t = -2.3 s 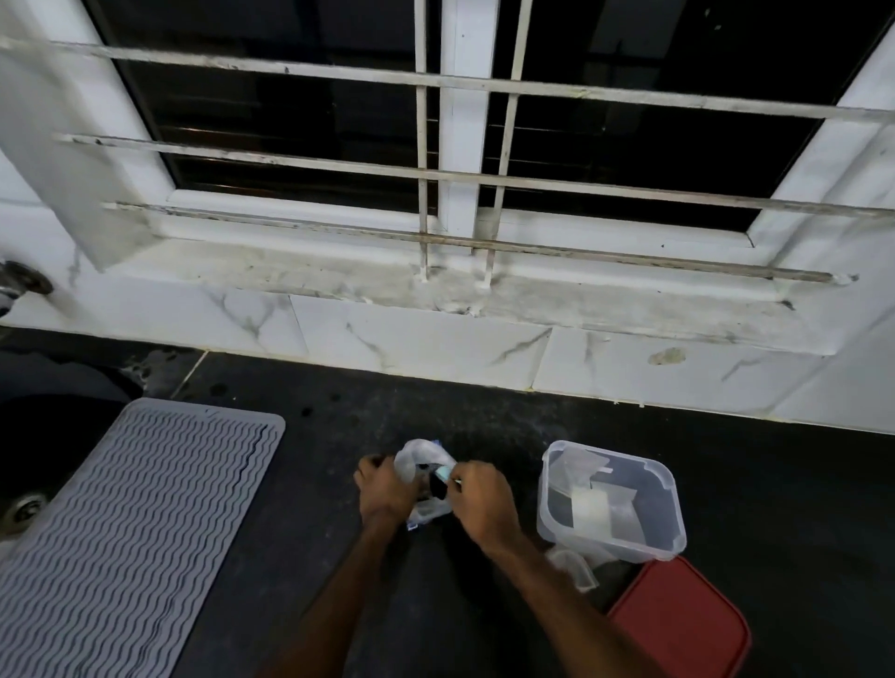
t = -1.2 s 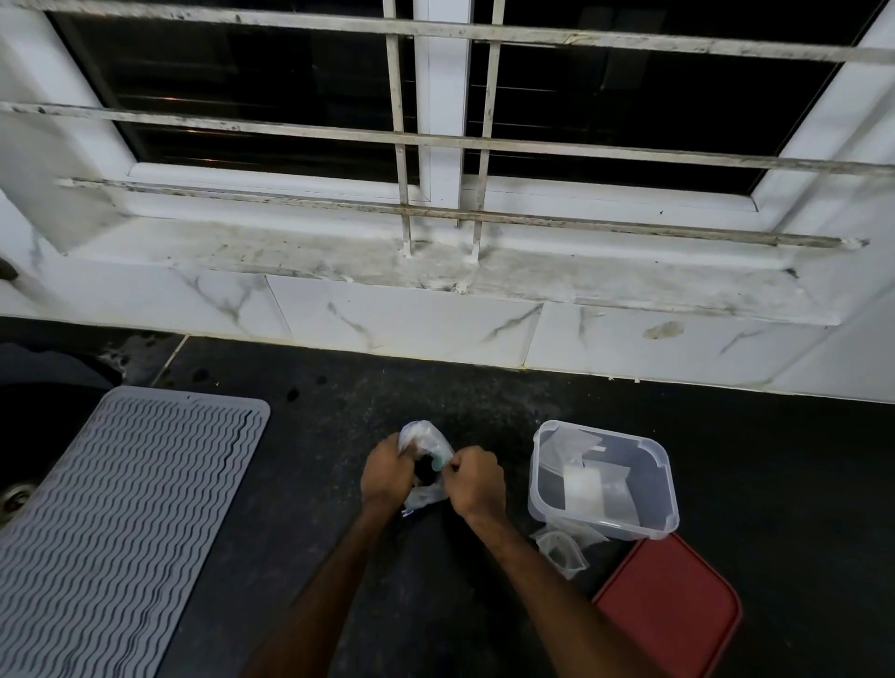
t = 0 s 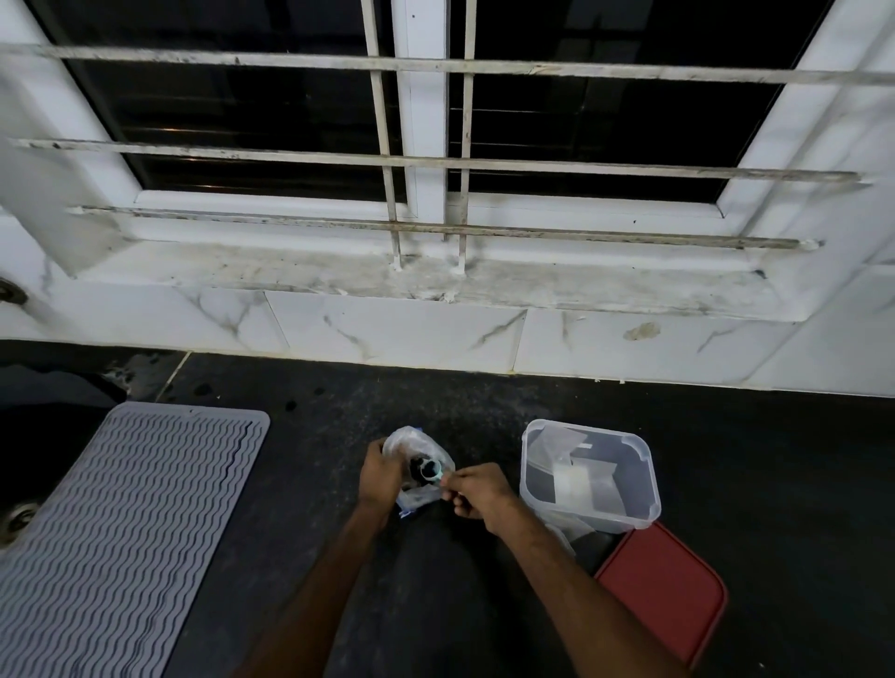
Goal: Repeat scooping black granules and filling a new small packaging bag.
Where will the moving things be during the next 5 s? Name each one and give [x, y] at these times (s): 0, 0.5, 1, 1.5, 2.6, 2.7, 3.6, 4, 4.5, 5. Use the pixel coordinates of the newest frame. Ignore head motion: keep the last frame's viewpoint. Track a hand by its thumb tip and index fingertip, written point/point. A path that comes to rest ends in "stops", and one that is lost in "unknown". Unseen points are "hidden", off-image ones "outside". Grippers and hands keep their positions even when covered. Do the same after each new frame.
blue-trimmed zip bag of black granules: [418, 467] [412, 466] [412, 466] [412, 466] [412, 466] [412, 466] [433, 455] [423, 460] stops
light blue measuring scoop: [431, 471] [477, 473] [572, 551] [569, 552] [433, 467] [435, 463] [444, 467] [434, 469] [438, 469] [452, 472]
small clear packaging bag: [558, 538] [558, 538] [561, 567] [571, 576] [520, 580] stops
left hand: [401, 451]/[396, 446] [445, 504]/[437, 491] [566, 586]/[541, 549] [544, 603]/[536, 546] [412, 491]/[371, 500] [416, 485]/[384, 499] [427, 478]/[424, 462] [420, 466]/[417, 468] [417, 461]/[411, 465] [387, 478]/[369, 465]
right hand: [443, 480]/[440, 488] [492, 482]/[484, 490] [594, 557]/[595, 573] [582, 555]/[571, 539] [443, 463]/[445, 460] [447, 468]/[448, 459] [450, 471]/[448, 484] [456, 482]/[447, 492] [456, 476]/[450, 484] [469, 476]/[465, 483]

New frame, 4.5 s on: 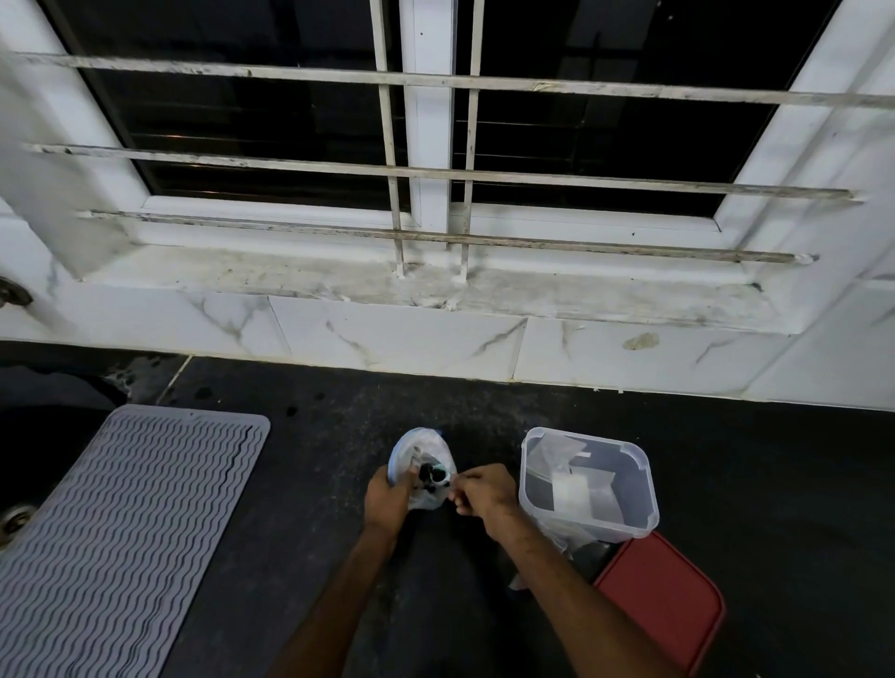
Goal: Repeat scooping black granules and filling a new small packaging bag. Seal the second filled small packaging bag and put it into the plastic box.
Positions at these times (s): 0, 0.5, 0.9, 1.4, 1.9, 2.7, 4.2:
light blue measuring scoop: [438, 475] [482, 519] [656, 607] [716, 659] [754, 675] [739, 663] outside
small clear packaging bag: [520, 579] [520, 579] [578, 593] [621, 612] [624, 619] [609, 623] [652, 565]
left hand: [417, 468]/[411, 472] [388, 483]/[369, 470] [557, 579]/[521, 534] [581, 589]/[558, 549] [567, 577]/[543, 538] [526, 547]/[529, 542] [549, 503]/[551, 501]
right hand: [456, 482]/[450, 490] [469, 483]/[464, 489] [575, 538]/[572, 550] [573, 568]/[563, 563] [582, 554]/[579, 546] [651, 595]/[650, 593] [580, 498]/[582, 501]

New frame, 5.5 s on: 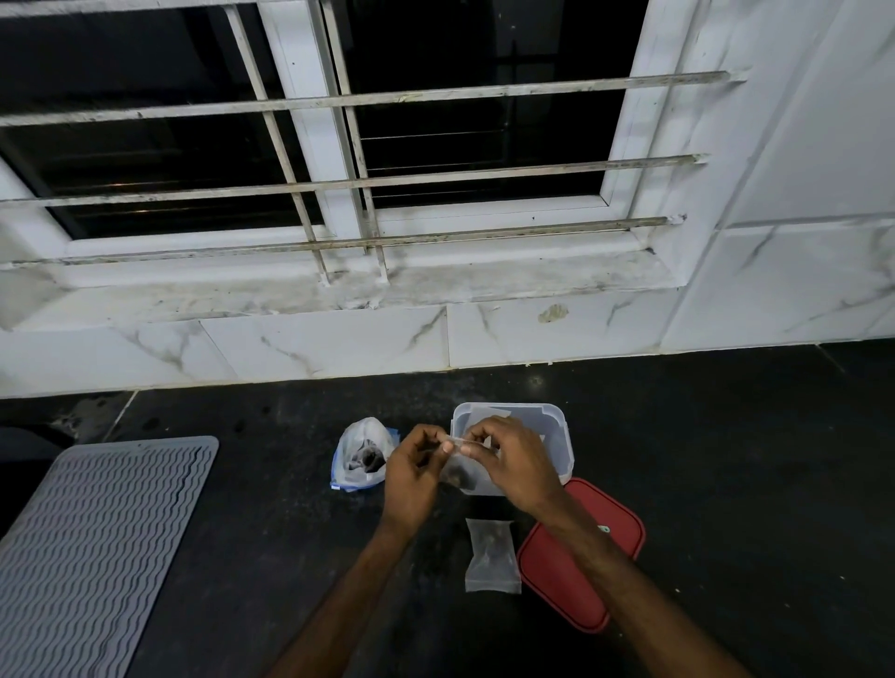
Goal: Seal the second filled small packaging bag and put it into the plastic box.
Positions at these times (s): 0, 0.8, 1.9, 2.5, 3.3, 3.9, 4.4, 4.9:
small clear packaging bag: [468, 468] [458, 493] [463, 513] [462, 511] [477, 505] [468, 511] stops
small clear packaging bag: [492, 556] [492, 556] [463, 531] [464, 517] [478, 509] [474, 510] [474, 510] hidden
small clear packaging bag: [484, 418] [484, 418] [484, 418] [484, 418] [486, 430] [479, 413] [435, 432] [397, 487]
left hand: [446, 447]/[449, 447] [441, 481]/[440, 478] [451, 492]/[455, 489] [453, 506]/[455, 501] [466, 499]/[448, 485] [411, 487]/[403, 475] [425, 454]/[428, 466] [397, 465]/[394, 486]
right hand: [459, 444]/[465, 446] [494, 515]/[500, 504] [474, 516]/[465, 489] [473, 503]/[463, 488] [500, 449]/[504, 444] [486, 428]/[488, 435] [439, 453]/[435, 449] [400, 474]/[403, 467]

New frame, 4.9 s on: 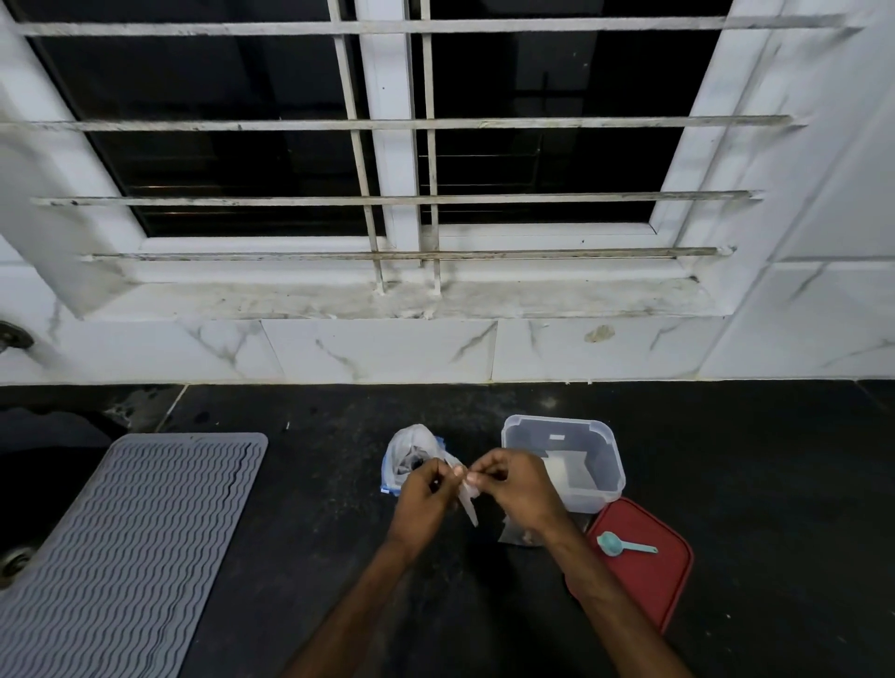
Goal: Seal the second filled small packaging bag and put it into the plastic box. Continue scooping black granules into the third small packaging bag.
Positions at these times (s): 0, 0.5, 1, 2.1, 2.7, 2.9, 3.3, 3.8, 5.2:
light blue measuring scoop: [614, 544] [614, 544] [614, 544] [614, 544] [614, 544] [614, 544] [616, 543] [618, 543] [437, 458]
small clear packaging bag: [463, 491] [460, 473] [471, 469] [479, 465] [506, 518] [507, 535] [526, 531] [527, 536] [519, 542]
left hand: [461, 470]/[457, 491] [460, 473]/[453, 483] [456, 471]/[448, 480] [474, 457]/[462, 465] [503, 510]/[482, 479] [541, 578]/[509, 494] [557, 537]/[532, 512] [561, 543]/[504, 503] [393, 477]/[396, 463]
right hand: [465, 479]/[467, 472] [460, 464]/[468, 459] [484, 464]/[493, 445] [490, 497]/[484, 474] [514, 528]/[508, 525] [532, 544]/[520, 547] [562, 519]/[544, 510] [631, 551]/[619, 522] [446, 471]/[445, 465]

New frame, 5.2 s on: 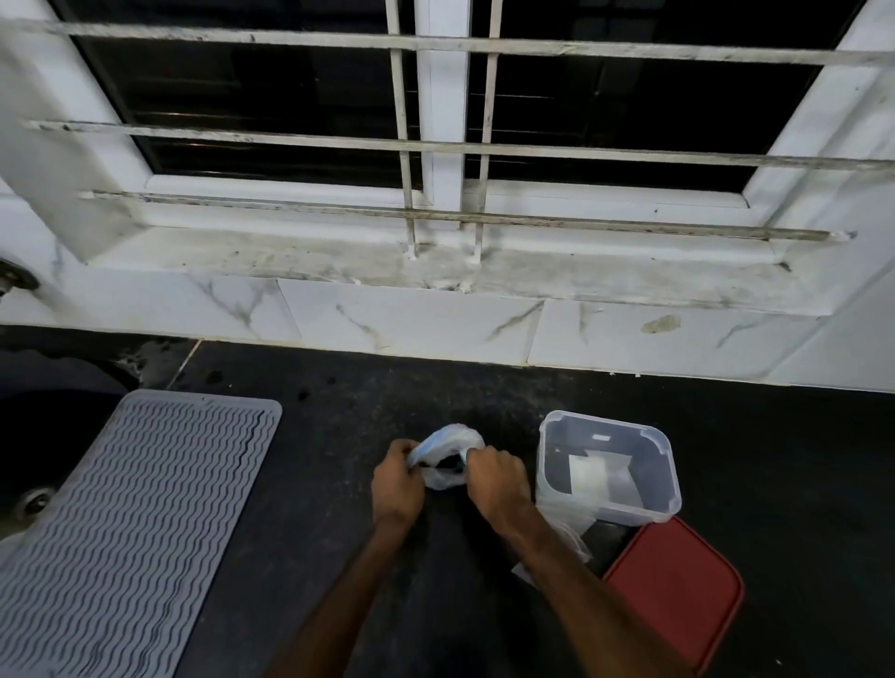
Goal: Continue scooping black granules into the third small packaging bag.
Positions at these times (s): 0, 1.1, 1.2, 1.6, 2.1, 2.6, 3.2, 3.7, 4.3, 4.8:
light blue measuring scoop: [466, 456] [470, 438] [468, 436] [462, 436] [471, 445] [479, 464] [629, 513] [667, 574] [660, 600] [638, 576]
small clear packaging bag: [557, 554] [557, 554] [557, 554] [557, 554] [557, 554] [557, 554] [567, 549] [564, 572] [577, 565] [575, 565]
left hand: [414, 469]/[418, 453] [431, 457]/[430, 454] [433, 453]/[432, 450] [430, 449]/[426, 449] [431, 453]/[428, 464] [423, 471]/[401, 479] [603, 568]/[535, 515] [571, 580]/[547, 555] [584, 565]/[557, 536] [584, 567]/[552, 534]
right hand: [474, 469]/[472, 461] [464, 451]/[468, 455] [463, 451]/[467, 456] [468, 452]/[467, 458] [475, 448]/[469, 460] [479, 460]/[471, 465] [584, 483]/[578, 485] [605, 533]/[599, 540] [598, 550]/[586, 537] [599, 551]/[590, 538]

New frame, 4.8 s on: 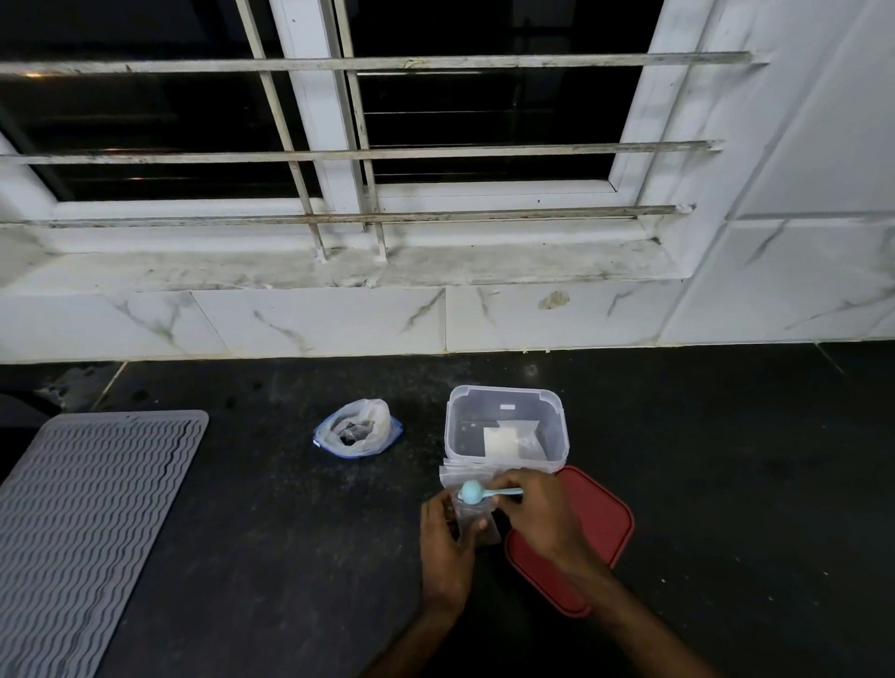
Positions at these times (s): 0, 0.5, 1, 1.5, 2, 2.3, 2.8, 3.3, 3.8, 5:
light blue measuring scoop: [474, 492] [440, 435] [368, 425] [378, 437] [375, 424] [391, 412] [487, 480] [491, 494] [486, 503] [363, 420]
left hand: [483, 518]/[456, 493] [393, 478]/[374, 478] [340, 437]/[332, 447] [343, 428]/[352, 421] [338, 424]/[330, 426] [339, 437]/[317, 429] [479, 545]/[463, 527] [463, 553]/[469, 535] [476, 550]/[468, 524] [318, 432]/[292, 454]
right hand: [493, 500]/[485, 490] [459, 442]/[454, 441] [367, 422]/[370, 424] [386, 438]/[391, 447] [387, 431]/[380, 442] [408, 418]/[402, 424] [510, 484]/[506, 492] [512, 491]/[505, 500] [502, 501]/[494, 499] [374, 422]/[369, 416]

